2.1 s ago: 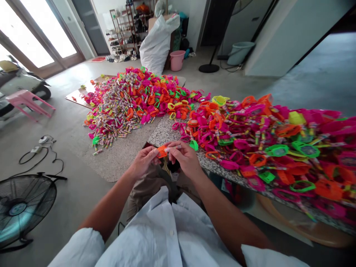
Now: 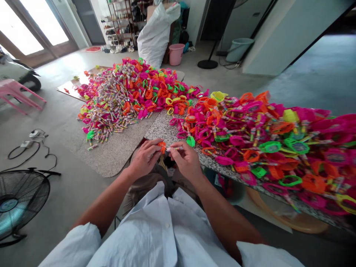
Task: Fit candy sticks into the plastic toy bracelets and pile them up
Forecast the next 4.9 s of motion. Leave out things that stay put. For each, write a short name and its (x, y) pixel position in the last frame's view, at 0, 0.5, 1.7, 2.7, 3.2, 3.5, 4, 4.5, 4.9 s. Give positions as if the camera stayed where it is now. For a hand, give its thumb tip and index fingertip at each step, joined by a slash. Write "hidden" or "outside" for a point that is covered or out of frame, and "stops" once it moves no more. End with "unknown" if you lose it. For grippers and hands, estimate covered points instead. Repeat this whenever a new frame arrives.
orange toy bracelet: (162, 147) (163, 149) (158, 153) (305, 81) hidden hidden hidden hidden hidden
wrapped candy stick: (172, 149) (173, 149) (166, 152) hidden hidden hidden hidden hidden hidden
pink toy bracelet: hidden hidden hidden hidden hidden hidden (137, 117) (124, 140) (118, 147)
left hand: (160, 153)/(164, 152) (164, 158)/(165, 154) (164, 156)/(162, 150) (128, 140)/(124, 131) (117, 139)/(118, 131) (121, 135)/(123, 134) (121, 138)/(123, 134) (121, 145)/(124, 138) (118, 149)/(120, 148)
right hand: (170, 149)/(170, 149) (168, 150)/(169, 151) (168, 148)/(169, 154) (298, 87)/(288, 87) unknown

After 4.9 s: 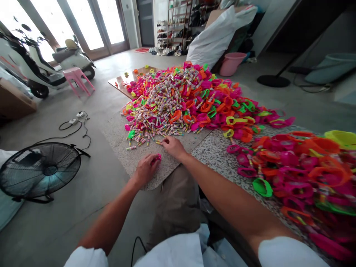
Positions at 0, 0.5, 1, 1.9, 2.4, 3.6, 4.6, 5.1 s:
pink toy bracelet: (159, 157) (156, 159) (195, 171) (226, 181) (222, 179) (215, 189) (227, 188) (229, 194)
yellow wrapped candy stick: (160, 142) (161, 142) (218, 181) (262, 201) (241, 188) (259, 198) (265, 208) (260, 209)
left hand: (158, 160)/(160, 158) (159, 161)/(159, 162) (194, 176)/(189, 177) (241, 195)/(225, 182) (219, 172)/(206, 181) (227, 188)/(212, 183) (235, 196)/(223, 184) (239, 202)/(237, 195)
right hand: (162, 143)/(161, 144) (162, 145)/(163, 147) (213, 182)/(215, 178) (255, 201)/(246, 192) (246, 191)/(232, 179) (245, 193)/(233, 185) (257, 205)/(247, 194) (254, 204)/(242, 198)

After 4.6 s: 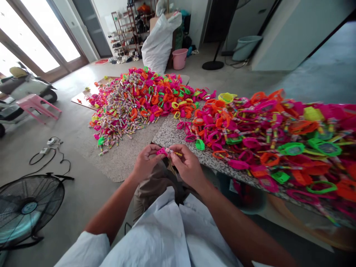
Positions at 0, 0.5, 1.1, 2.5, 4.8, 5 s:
pink toy bracelet: (162, 151) (163, 155) (160, 158) (164, 160) hidden (294, 96)
left hand: (164, 154)/(161, 150) (167, 156)/(168, 154) (165, 160)/(167, 142) (173, 164)/(169, 165) (132, 137)/(130, 128) (137, 132)/(136, 122)
right hand: (171, 153)/(169, 150) (171, 153)/(169, 154) (171, 153)/(170, 154) (175, 158)/(176, 160) unknown

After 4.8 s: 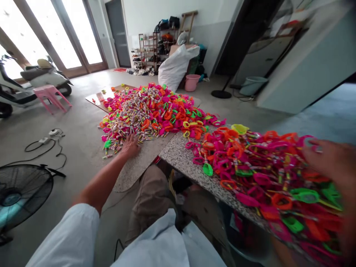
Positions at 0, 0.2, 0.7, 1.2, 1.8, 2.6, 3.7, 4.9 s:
orange toy bracelet: hidden hidden hidden (161, 143) (161, 143) (186, 170) (184, 171) (185, 179)
wrapped candy stick: hidden hidden hidden hidden hidden (191, 164) (192, 177) (197, 181)
left hand: (141, 146)/(140, 136) (147, 141)/(147, 132) (148, 146)/(151, 143) (163, 148)/(161, 139) (164, 146)/(165, 143) (187, 168)/(182, 160) (179, 169)/(179, 163) (188, 185)/(185, 180)

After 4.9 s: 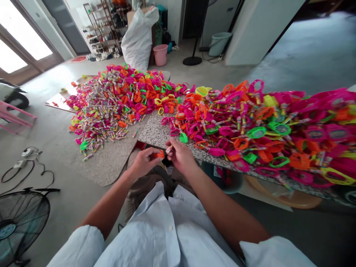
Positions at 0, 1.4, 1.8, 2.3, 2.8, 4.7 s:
wrapped candy stick: (169, 152) (163, 153) (163, 153) (164, 156) (164, 159) hidden
left hand: (162, 158)/(161, 155) (158, 157)/(161, 152) (159, 157)/(163, 147) (161, 161)/(162, 157) (161, 163)/(161, 162) (128, 135)/(128, 130)
right hand: (169, 136)/(167, 144) (160, 153)/(160, 153) (162, 152)/(161, 155) (163, 155)/(163, 160) (163, 156)/(169, 162) unknown

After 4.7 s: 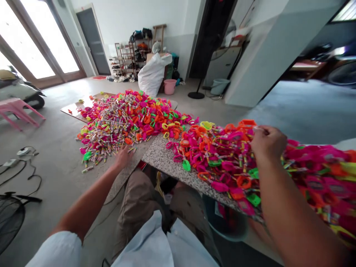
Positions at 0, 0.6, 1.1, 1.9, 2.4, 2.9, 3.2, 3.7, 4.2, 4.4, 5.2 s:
orange toy bracelet: hidden hidden (112, 165) (138, 172) (140, 176) (141, 178) (142, 180) (144, 181) (145, 183) (145, 184) (154, 193)
green wrapped candy stick: hidden hidden hidden (143, 171) (148, 174) (152, 174) (154, 176) (155, 178) (157, 181) (158, 183) (167, 193)
left hand: (134, 151)/(134, 146) (135, 141)/(137, 140) (110, 168)/(112, 167) (139, 177)/(140, 175) (144, 176)/(143, 183) (144, 181)/(145, 179) (148, 182)/(146, 180) (152, 184)/(150, 182) (154, 187)/(152, 187) (155, 189)/(153, 189) (164, 195)/(160, 200)

